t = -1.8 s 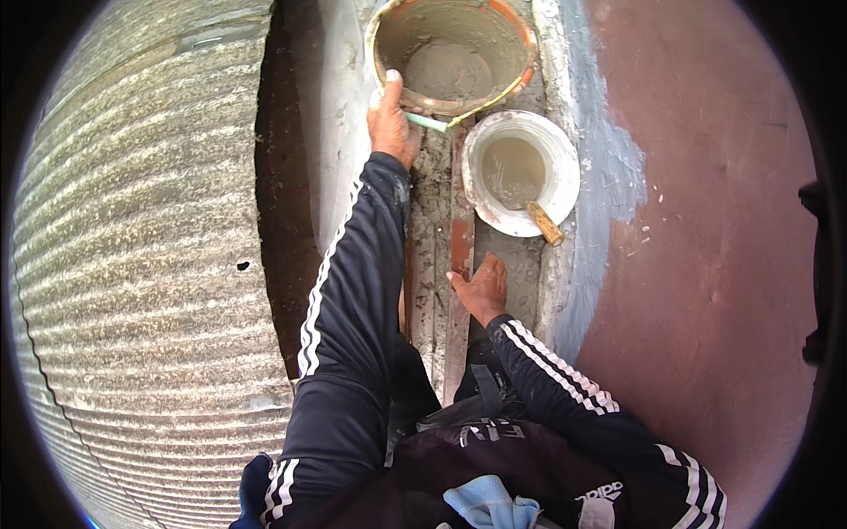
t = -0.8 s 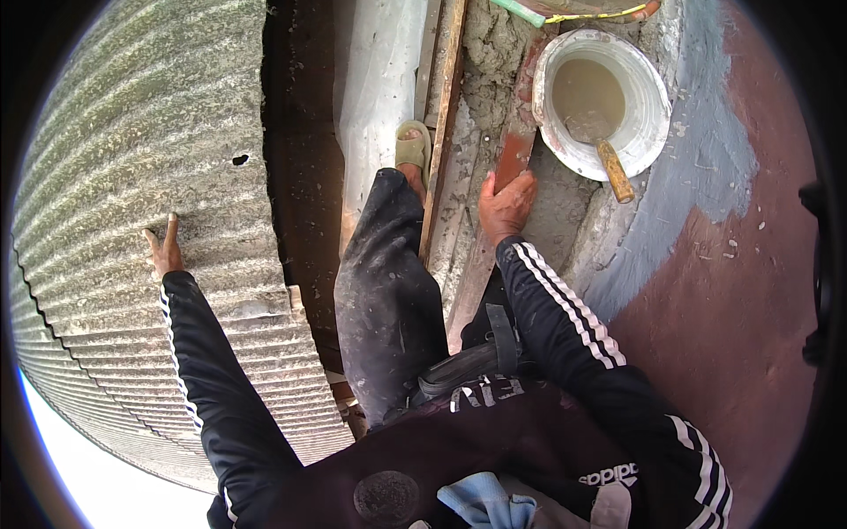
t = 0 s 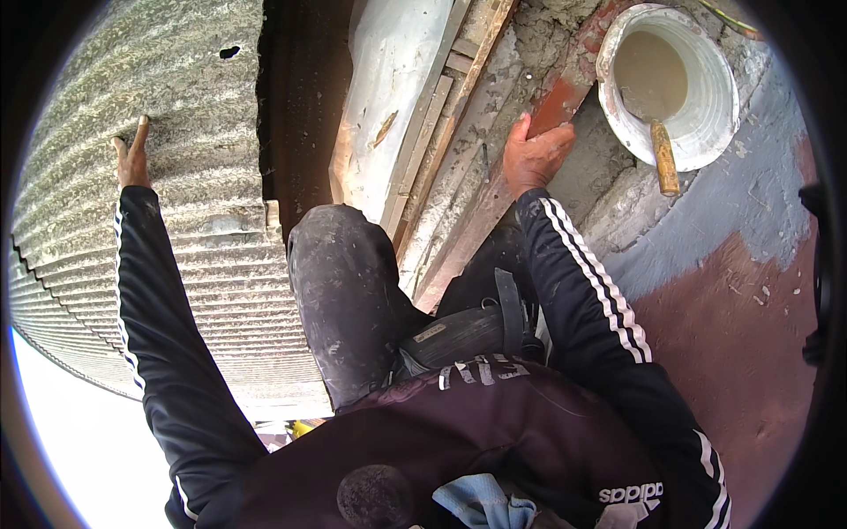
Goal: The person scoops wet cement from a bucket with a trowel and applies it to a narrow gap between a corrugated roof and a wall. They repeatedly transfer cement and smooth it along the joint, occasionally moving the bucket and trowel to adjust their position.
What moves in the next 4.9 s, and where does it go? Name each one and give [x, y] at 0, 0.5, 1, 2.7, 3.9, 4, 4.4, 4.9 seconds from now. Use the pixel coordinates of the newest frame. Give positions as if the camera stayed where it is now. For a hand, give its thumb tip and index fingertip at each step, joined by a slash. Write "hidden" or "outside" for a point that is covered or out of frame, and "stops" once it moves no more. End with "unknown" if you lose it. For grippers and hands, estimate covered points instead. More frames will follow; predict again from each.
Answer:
orange cement-coated bucket: hidden hidden hidden hidden outside [620, 8] [440, 337] [406, 405]
left hand: [130, 157]/[142, 118] [139, 136]/[131, 119] [133, 136]/[148, 101] unknown
right hand: [522, 117]/[559, 122] [527, 114]/[564, 121] [517, 143]/[567, 147] [523, 136]/[571, 141] unknown

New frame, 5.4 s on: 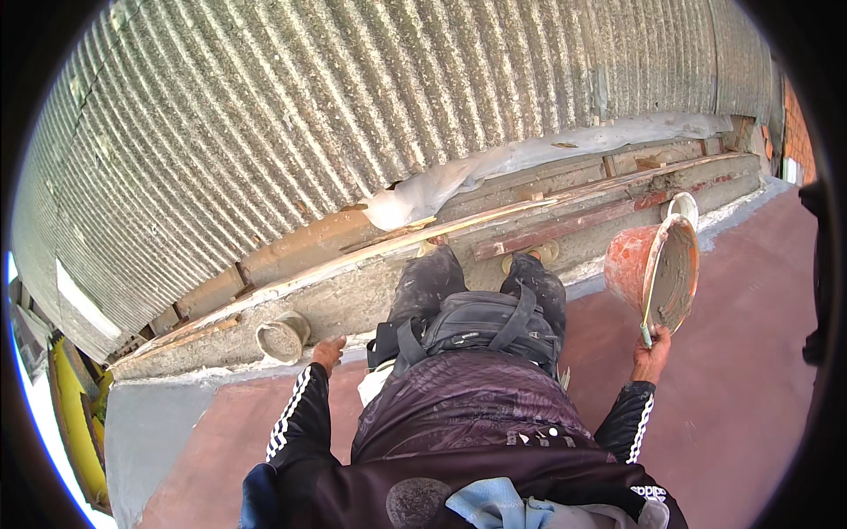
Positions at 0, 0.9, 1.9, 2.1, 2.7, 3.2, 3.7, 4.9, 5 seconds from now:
orange cement-coated bucket: [654, 274] [614, 276] [544, 289] [508, 305] [484, 311] [481, 316] [488, 313] stops
left hand: [341, 337]/[343, 338] [347, 370]/[347, 364] [298, 372]/[302, 365] [247, 374]/[251, 366] [195, 383]/[199, 372] [202, 374]/[205, 362] [203, 365]/[207, 358] [213, 355]/[218, 349] [216, 361]/[223, 356]
right hand: [657, 323]/[657, 324] [634, 328]/[634, 326] [555, 332]/[554, 333] [510, 337]/[509, 339] [481, 337]/[481, 339] [479, 340]/[479, 342] [486, 341]/[485, 343] [493, 349]/[494, 349] [491, 348]/[492, 348]

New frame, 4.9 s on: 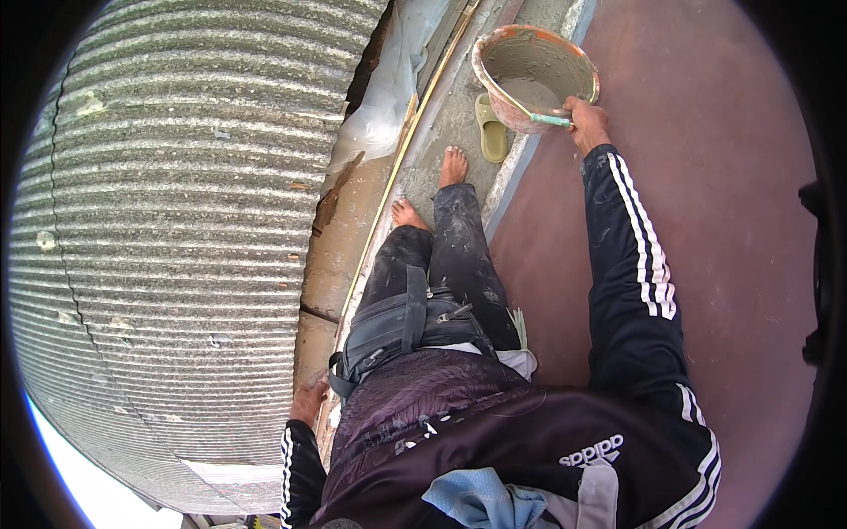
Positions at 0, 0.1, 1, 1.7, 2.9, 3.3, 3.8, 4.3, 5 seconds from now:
orange cement-coated bucket: [533, 78] [533, 84] [519, 119] [530, 96] [311, 35] [221, 269] [305, 321] [348, 375] [386, 382]
left hand: [323, 382]/[326, 373] [329, 385]/[335, 375] [324, 346]/[328, 336] [336, 376]/[337, 362] [304, 242]/[316, 224] [258, 298]/[268, 281] [339, 312]/[348, 308] [364, 361]/[370, 357] [378, 357]/[382, 362]
right hand: [566, 102]/[568, 106] [565, 106]/[567, 110] [534, 153]/[535, 158] [552, 136]/[555, 139] outside [224, 196]/[219, 193] [260, 183]/[257, 163] [398, 9]/[396, 5] [310, 181]/[309, 170]

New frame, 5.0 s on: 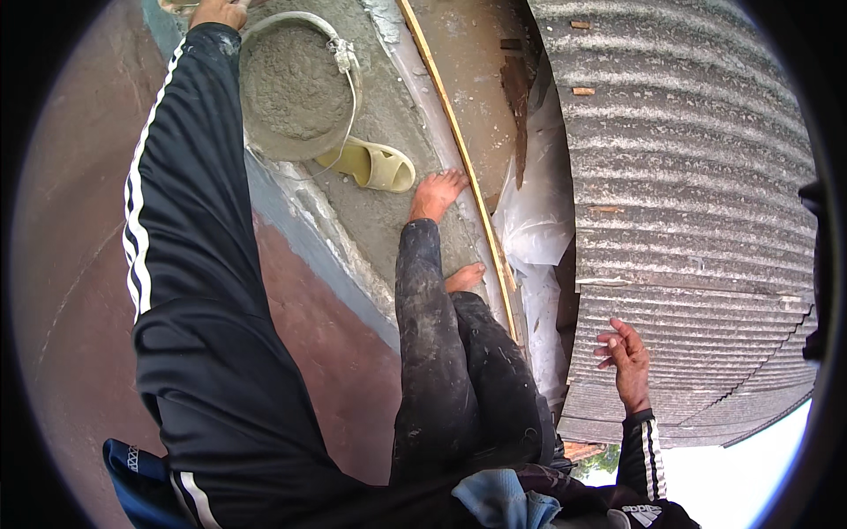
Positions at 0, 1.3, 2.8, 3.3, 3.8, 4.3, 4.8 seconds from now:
orange cement-coated bucket: [185, 5] outside stops
left hand: outside [354, 345]/[342, 323] [381, 358]/[372, 336] [383, 337]/[376, 317] [405, 305]/[401, 313] [411, 268]/[411, 268] [388, 291]/[389, 296]
right hand: [612, 343]/[612, 327] [531, 472]/[528, 470] [549, 454]/[548, 444] [544, 453]/[542, 445] [546, 436]/[544, 427] [553, 421]/[550, 412] [549, 417]/[545, 409]

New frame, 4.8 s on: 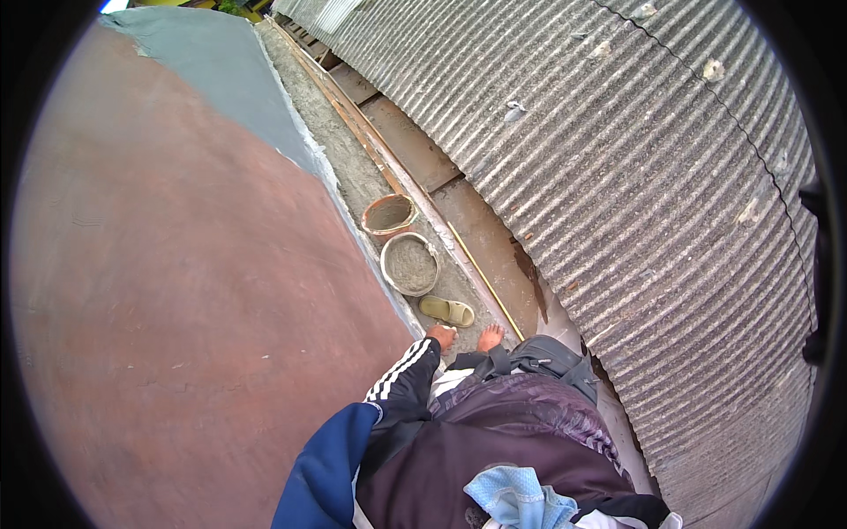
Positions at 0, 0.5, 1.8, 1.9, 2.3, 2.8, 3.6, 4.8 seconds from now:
left hand: [456, 330]/[457, 338] [463, 334]/[465, 344] [467, 344]/[469, 350] [466, 344]/[467, 350] [463, 341]/[464, 346] [460, 326]/[459, 332] [491, 278]/[479, 284] [550, 312]/[540, 313]
right hand: [591, 424]/[588, 423] [585, 459]/[584, 457] [582, 475]/[580, 472] [581, 475]/[580, 472] [571, 478]/[573, 476] [546, 498]/[545, 495] [499, 452]/[499, 451] [483, 425]/[477, 423]

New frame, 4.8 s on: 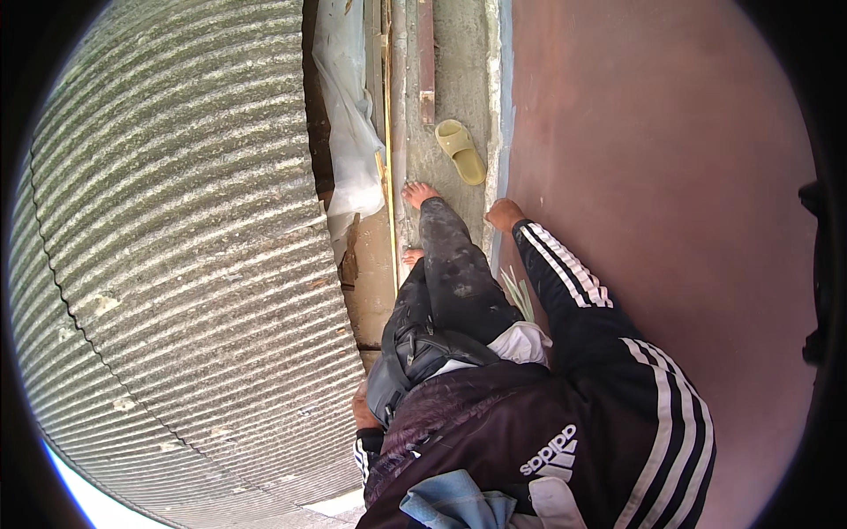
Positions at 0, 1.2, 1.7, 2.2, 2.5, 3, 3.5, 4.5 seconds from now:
olive green slide sandal: [461, 151] [471, 189] [461, 148] [473, 196] [477, 232] hidden hidden [461, 281]
left hand: [368, 385]/[375, 380] [382, 368]/[391, 371] [388, 369]/[397, 371] [396, 367]/[405, 369] [396, 366]/[405, 368] [399, 390]/[404, 391] [430, 390]/[434, 391] [455, 330]/[460, 323]
right hand: [490, 216]/[494, 215] [481, 188]/[482, 182] [473, 151]/[473, 141] [482, 200]/[483, 188] [480, 245]/[481, 242] [493, 215]/[498, 205] [487, 176]/[488, 167] [312, 173]/[309, 167]

